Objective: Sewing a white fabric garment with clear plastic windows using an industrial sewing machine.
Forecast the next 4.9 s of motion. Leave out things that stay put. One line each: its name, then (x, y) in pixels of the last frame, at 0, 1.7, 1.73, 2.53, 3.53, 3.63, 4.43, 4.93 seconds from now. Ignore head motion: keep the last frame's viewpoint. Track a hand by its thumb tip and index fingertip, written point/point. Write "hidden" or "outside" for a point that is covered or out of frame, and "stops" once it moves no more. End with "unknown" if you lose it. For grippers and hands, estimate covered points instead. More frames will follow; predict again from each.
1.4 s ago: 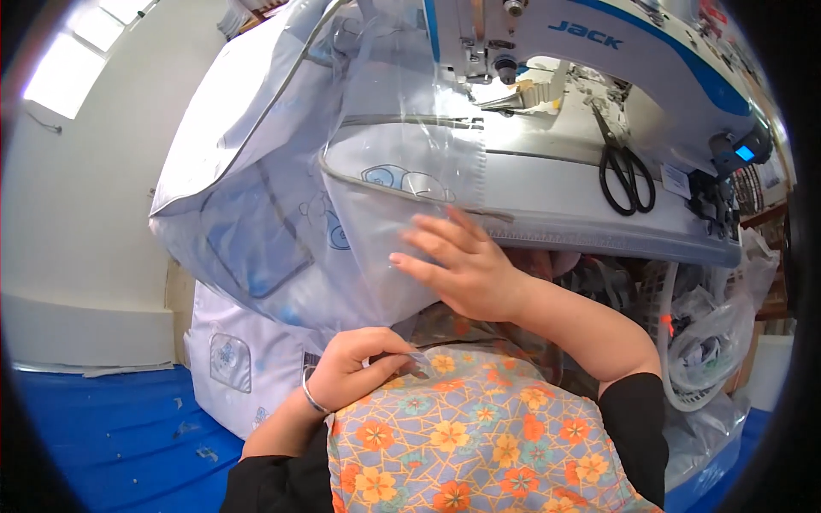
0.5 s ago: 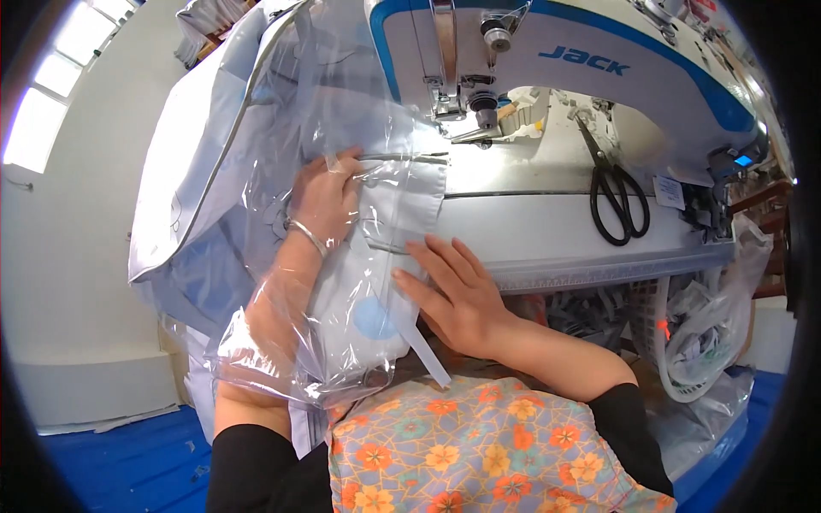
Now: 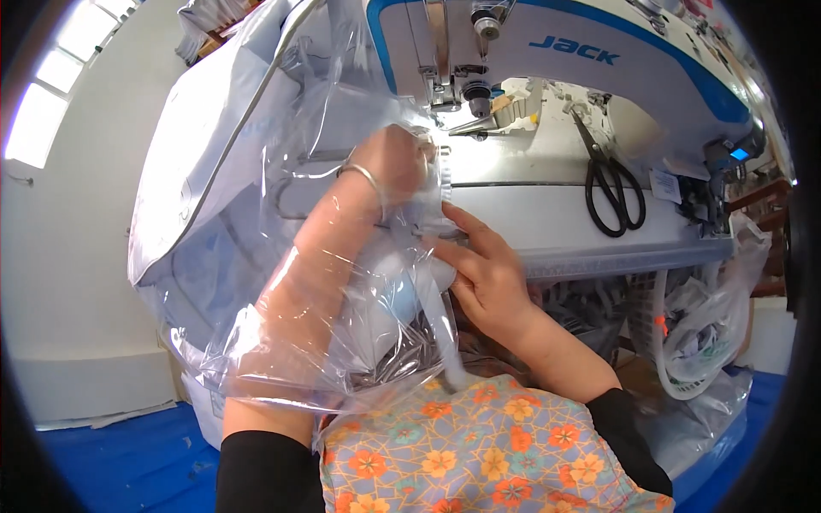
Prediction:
white fabric cover with clear plastic layer: (289, 205) (290, 206) (290, 207) (284, 227) (295, 204) (298, 201) (304, 192) (300, 190)
translucent white strap: (430, 298) (454, 242) (455, 245) (335, 206) hidden hidden hidden hidden
left hand: (415, 167)/(410, 165) (432, 146)/(423, 145) (431, 146)/(421, 144) (330, 465)/(366, 430) (422, 186)/(443, 173) (418, 178)/(435, 169) (415, 167)/(430, 161) (423, 170)/(430, 151)
right hand: (458, 270)/(431, 243) (458, 186)/(448, 167) (457, 188)/(447, 171) (450, 194)/(445, 185) (432, 230)/(429, 204) (453, 203)/(443, 184) (464, 124)/(429, 140) (465, 180)/(450, 170)

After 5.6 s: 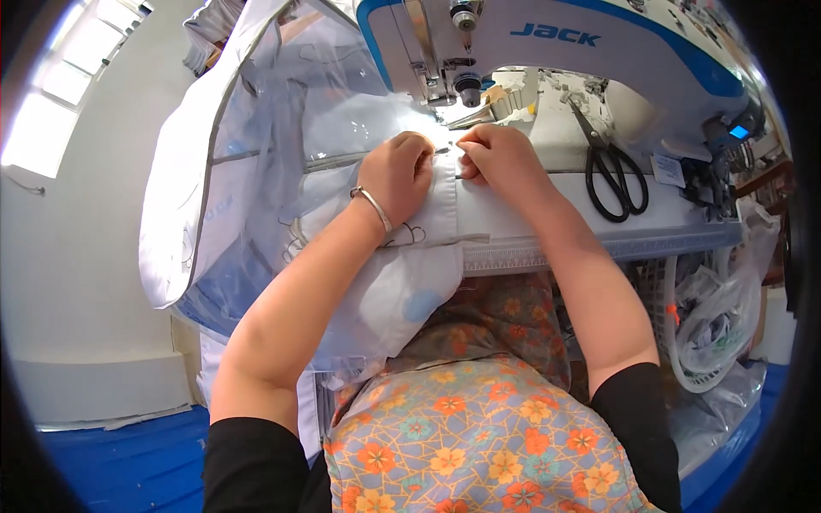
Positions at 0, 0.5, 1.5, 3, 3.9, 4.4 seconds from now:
translucent white strap: hidden hidden (316, 192) (345, 178) (337, 156) (282, 134)
left hand: (427, 160)/(428, 155) (439, 170)/(441, 153) (421, 171)/(433, 147) (443, 172)/(439, 155) (441, 169)/(434, 152) (433, 232)/(429, 209)
right hand: (460, 144)/(459, 148) (459, 149)/(465, 153) (462, 203)/(457, 171) (477, 132)/(461, 127) (487, 100)/(489, 83) (474, 265)/(458, 245)

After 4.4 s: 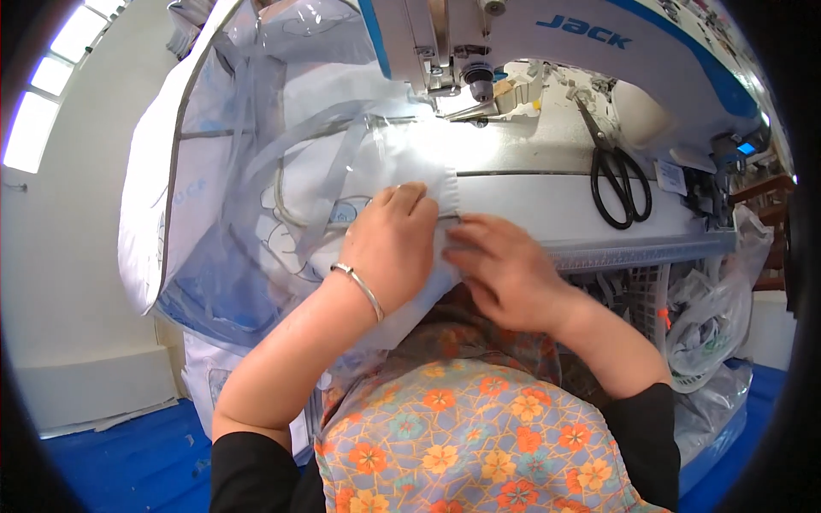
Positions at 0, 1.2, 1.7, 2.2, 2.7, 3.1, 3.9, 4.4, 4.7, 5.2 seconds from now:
white fabric cover with clear plastic layer: (276, 182) (268, 211) (283, 209) (274, 197) (275, 181) (253, 188) (240, 231) (262, 209) (268, 201) (263, 194)
left hand: (428, 232)/(425, 206) (400, 67)/(408, 55) (427, 68)/(450, 50) (389, 69)/(398, 64) (362, 134)/(369, 106) (350, 111)/(368, 80) (377, 167)/(371, 159) (414, 247)/(415, 228) (427, 252)/(432, 241) (435, 237)/(440, 218)
right hand: (472, 268)/(456, 247) (473, 206)/(434, 183) (477, 207)/(446, 187) (471, 205)/(435, 182) (455, 218)/(425, 190) (423, 231)/(441, 163) (393, 213)/(374, 199) (403, 327)/(386, 299) (402, 307)/(396, 285) (408, 302)/(403, 282)

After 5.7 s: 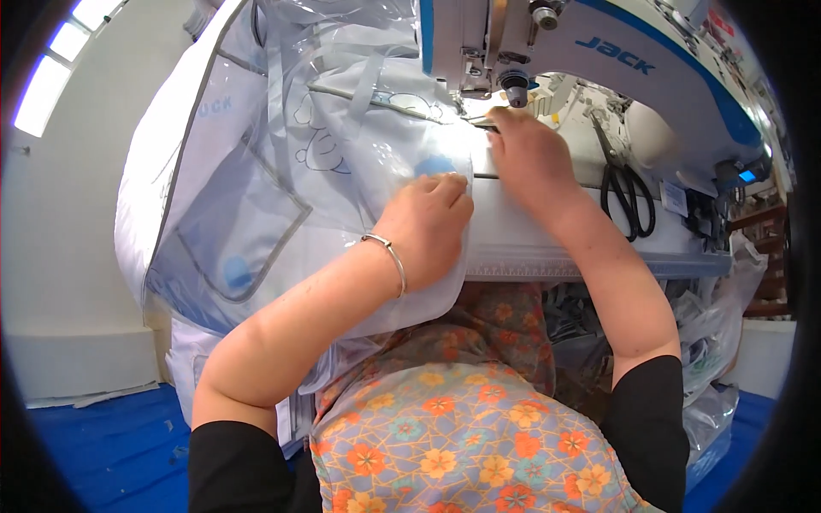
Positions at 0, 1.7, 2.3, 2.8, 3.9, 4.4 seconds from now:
white fabric cover with clear plastic layer: (289, 167) (280, 188) (285, 162) (245, 158) (269, 149) (291, 205)
left hand: (451, 226)/(458, 213) (459, 224)/(463, 213) (458, 192)/(458, 181) (257, 258)/(226, 233) (237, 178)/(209, 156) (217, 185)/(200, 173)
right hand: (493, 139)/(493, 118) (479, 149)/(471, 143) (478, 159)/(463, 146) (445, 260)/(431, 237) (397, 300)/(395, 280) (409, 363)/(402, 337)

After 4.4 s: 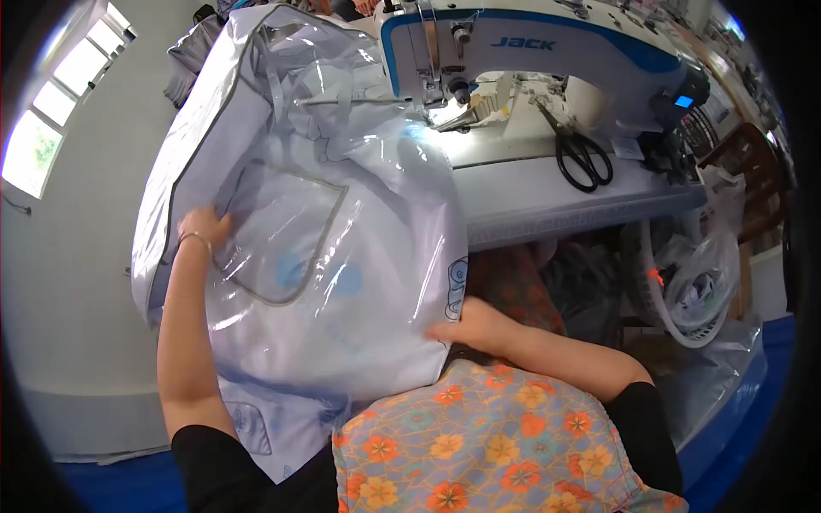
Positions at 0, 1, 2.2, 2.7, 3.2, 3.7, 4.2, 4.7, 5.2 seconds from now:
white fabric cover with clear plastic layer: (308, 212) (318, 210) (306, 195) (312, 181) (306, 183) (296, 184) (280, 198) (294, 208) (304, 196)
left hand: (237, 207)/(220, 200) (445, 277)/(442, 271) (436, 189)/(431, 157) (439, 191)/(438, 159) (406, 235)/(406, 183) (257, 213)/(260, 209) (433, 212)/(434, 179) (444, 219)/(442, 177) (439, 207)/(442, 166)
right hand: (426, 330)/(417, 313) (440, 264)/(431, 242) (455, 244)/(436, 222) (459, 233)/(444, 216) (471, 208)/(442, 180) (448, 225)/(447, 219) (452, 313)/(438, 308) (431, 322)/(421, 324) (448, 284)/(436, 283)

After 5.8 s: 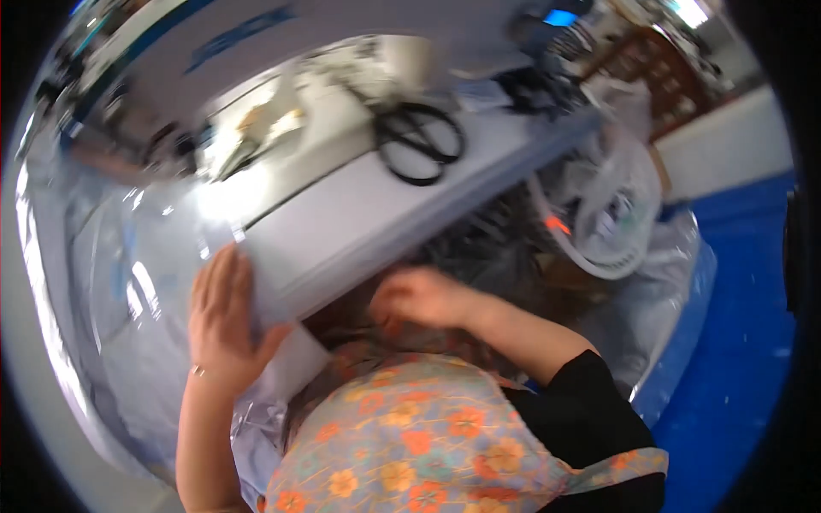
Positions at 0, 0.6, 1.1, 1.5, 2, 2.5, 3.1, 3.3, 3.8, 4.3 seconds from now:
white fabric cover with clear plastic layer: (148, 301) (157, 318) (149, 307) (120, 326) (129, 313) (135, 308) (134, 318) (132, 315) (125, 304) (120, 294)
short gray fabric strap: hidden hidden (568, 141) (225, 232) hidden hidden (167, 255) (168, 233) (149, 208) (149, 208)
left hand: (276, 327)/(243, 260) (244, 292)/(247, 284) (187, 276)/(195, 264) (200, 260)/(211, 251) (231, 236)/(231, 226) (227, 214)/(230, 200) (234, 222)/(233, 201) (246, 236)/(239, 207) (250, 254)/(235, 210) (249, 255)/(238, 209)
right hand: (389, 305)/(381, 300) (564, 184)/(563, 183) (540, 157)/(530, 154) (228, 332)/(215, 325) (242, 272)/(224, 242) (223, 274)/(211, 259) (321, 319)/(283, 315) (318, 320)/(282, 313) (325, 321)/(290, 310) (315, 313)/(288, 304)

